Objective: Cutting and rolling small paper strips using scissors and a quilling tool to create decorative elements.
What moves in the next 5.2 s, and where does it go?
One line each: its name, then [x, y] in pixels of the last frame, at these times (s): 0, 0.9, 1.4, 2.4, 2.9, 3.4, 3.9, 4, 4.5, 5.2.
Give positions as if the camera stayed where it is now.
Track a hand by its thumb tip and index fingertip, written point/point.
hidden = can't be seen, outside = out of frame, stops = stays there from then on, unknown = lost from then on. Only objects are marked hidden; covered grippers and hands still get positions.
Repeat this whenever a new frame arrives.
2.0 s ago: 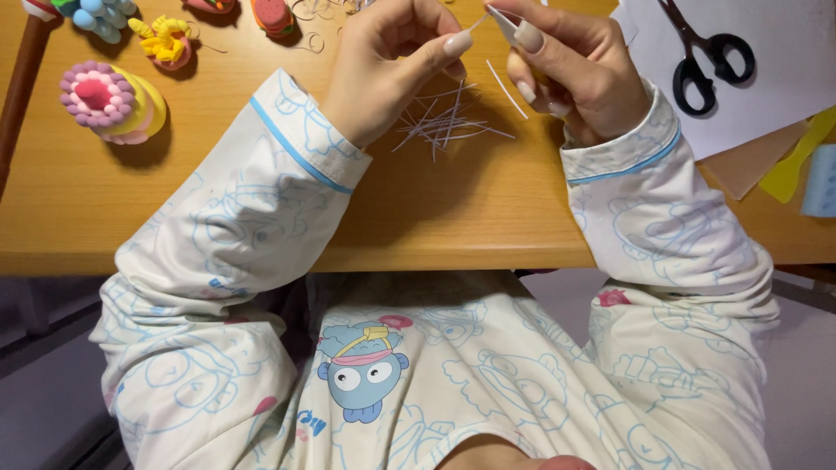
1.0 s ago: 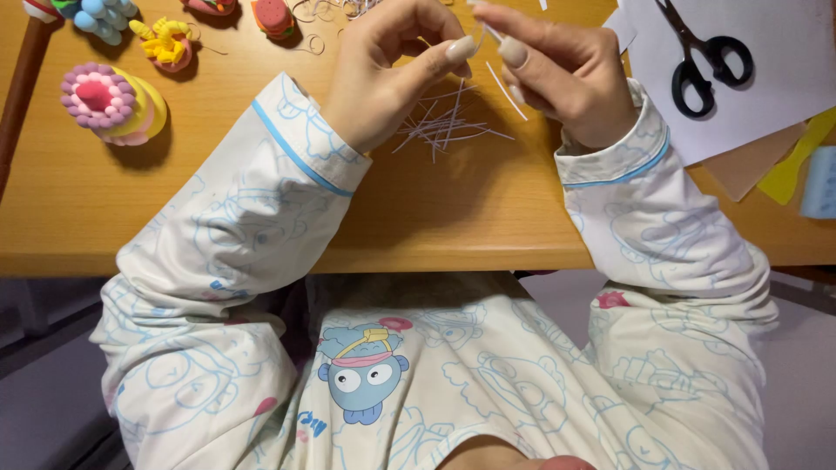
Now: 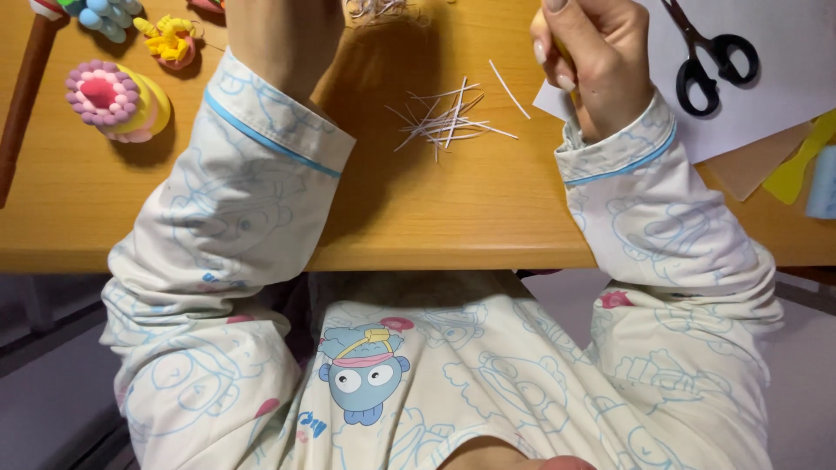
quilling tool with white tip and yellow handle: [559, 43] [559, 46] [555, 47] [554, 45] [510, 36] [515, 33] [548, 29] [529, 43] [528, 28] [491, 53]
thin white paper strip: hidden hidden hidden [480, 39] [472, 26] [478, 25] [482, 34] [470, 59] [483, 27] [474, 32]
right hand: outside/[545, 50] outside/[547, 57] outside/[543, 60] [551, 4]/[553, 55] [523, 41]/[489, 4] [529, 37]/[499, 2] [565, 20]/[549, 36] [544, 44]/[504, 15] [543, 27]/outside [504, 58]/[472, 14]

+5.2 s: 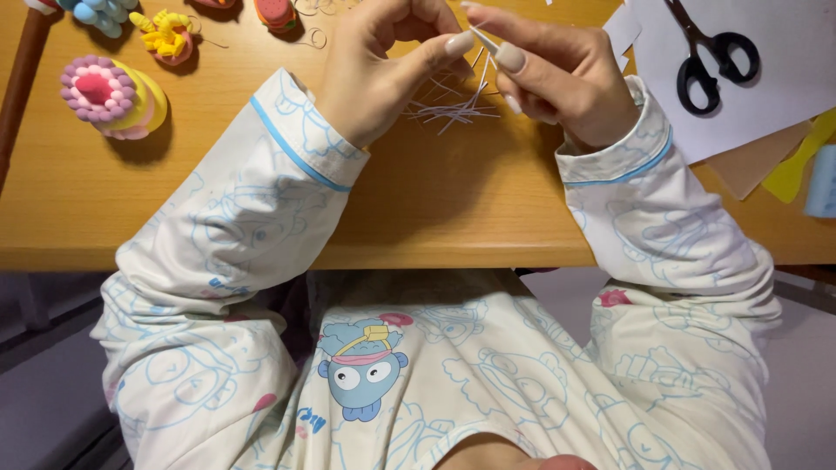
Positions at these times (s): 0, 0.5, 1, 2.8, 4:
quilling tool with white tip and yellow handle: [494, 48] [515, 22] [557, 31] [565, 39] [506, 23]
left hand: [470, 37]/[455, 44] [468, 36]/[451, 35] [476, 39]/[453, 48] [426, 85]/[419, 55] [459, 29]/[447, 34]
right hand: [506, 53]/[474, 9] [522, 31]/outside outside/[553, 57] outside/[551, 52] [518, 30]/outside

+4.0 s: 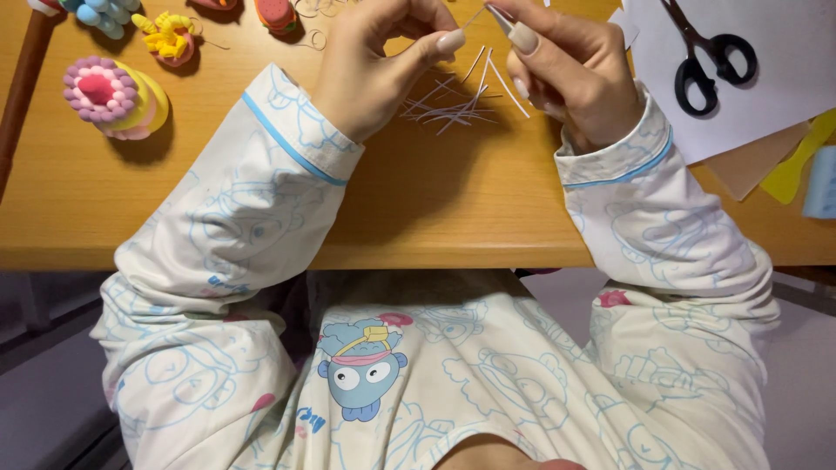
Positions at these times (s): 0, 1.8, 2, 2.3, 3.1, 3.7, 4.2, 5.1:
quilling tool with white tip and yellow handle: [507, 27] outside outside outside [528, 45] [552, 40] [533, 42] [513, 34]
right hand: [519, 34]/outside outside outside outside [544, 53]/[510, 7] [572, 39]/[534, 11] [547, 48]/outside [523, 41]/outside

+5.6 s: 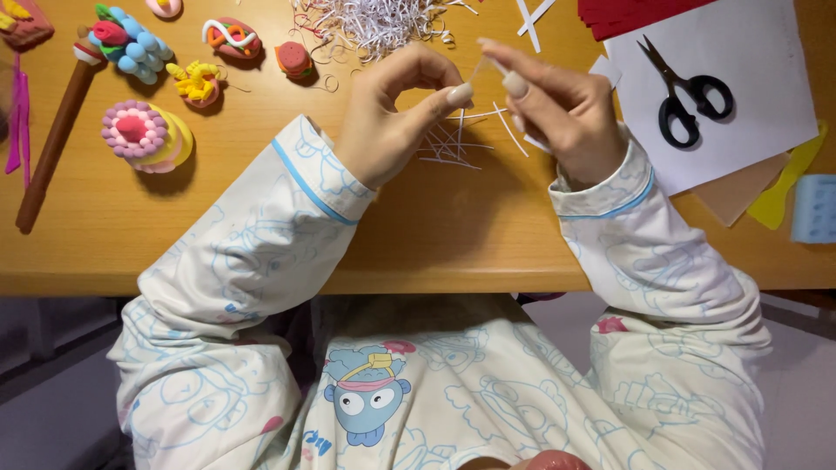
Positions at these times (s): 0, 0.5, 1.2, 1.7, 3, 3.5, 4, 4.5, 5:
quilling tool with white tip and yellow handle: [504, 73] [551, 25] [532, 51] [511, 75] [543, 33] [534, 39] stops
right hand: [509, 84]/[490, 45] [559, 28]/[550, 17] [543, 58]/[516, 19] [516, 84]/[492, 51] [550, 43]/[532, 13] [540, 48]/[525, 8] [538, 45]/[521, 8] [545, 45]/[527, 10] [545, 46]/[523, 16]

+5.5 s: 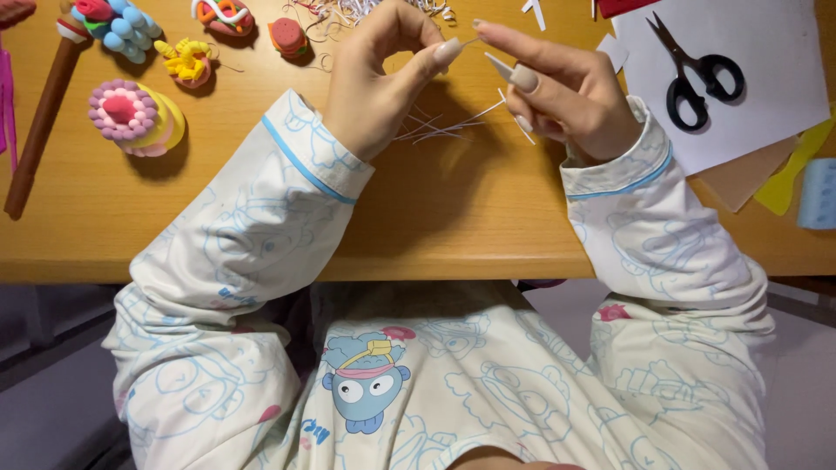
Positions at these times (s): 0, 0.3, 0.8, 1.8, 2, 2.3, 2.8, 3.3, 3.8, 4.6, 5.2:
quilling tool with white tip and yellow handle: [504, 69] [503, 59] [522, 59] [489, 77] [541, 17] [497, 80] [525, 33] [491, 69] [502, 54] [530, 34] [506, 67]
thin white paper strip: [469, 42] [475, 53] [483, 79] [473, 63] [480, 75] [479, 56] [507, 17] [467, 39] hidden hidden hidden
left hand: [456, 43]/[434, 48] [464, 57]/[445, 61] [452, 49]/[471, 46] [469, 65]/[456, 71] [475, 72]/[461, 82] [466, 55]/[453, 61] [459, 42]/[456, 41] [464, 44]/[457, 49] unknown
right hand: [517, 75]/[486, 26] [514, 65]/[486, 30] [535, 64]/[503, 34] [498, 86]/[471, 51] [546, 29]/outside [512, 84]/[483, 36] [534, 40]/[511, 5] [503, 82]/[480, 37] [512, 64]/[491, 12] [542, 42]/outside [518, 75]/[489, 21]

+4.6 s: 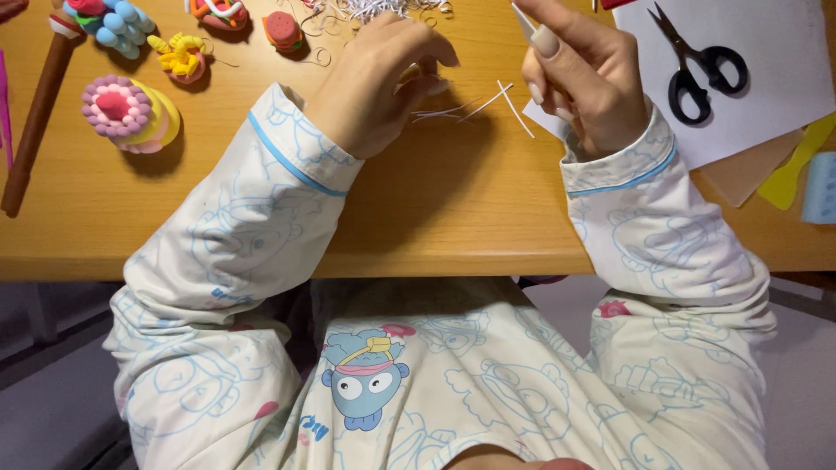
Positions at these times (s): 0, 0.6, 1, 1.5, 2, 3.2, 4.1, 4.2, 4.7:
quilling tool with white tip and yellow handle: [529, 27] [504, 61] [465, 102] [495, 62] [497, 68] [493, 69] [515, 32] [502, 46] [503, 45]
thin white paper strip: hidden [461, 56] [466, 57] [473, 58] [473, 58] [475, 48] [495, 18] [479, 32] hidden
left hand: [439, 75]/[446, 67] [461, 55]/[440, 59] [479, 70]/[471, 71] [474, 75]/[458, 75] [468, 67]/[451, 71] [466, 55]/[452, 60] [445, 23]/[457, 31] [466, 37]/[472, 29] [444, 4]/[445, 22]
right hand: [541, 35]/outside [516, 70]/[487, 14] [476, 107]/[458, 119] [513, 66]/[476, 36] [512, 70]/[482, 17] [506, 77]/[475, 30] [525, 41]/[501, 1] [515, 53]/[487, 13] [513, 58]/[492, 3]

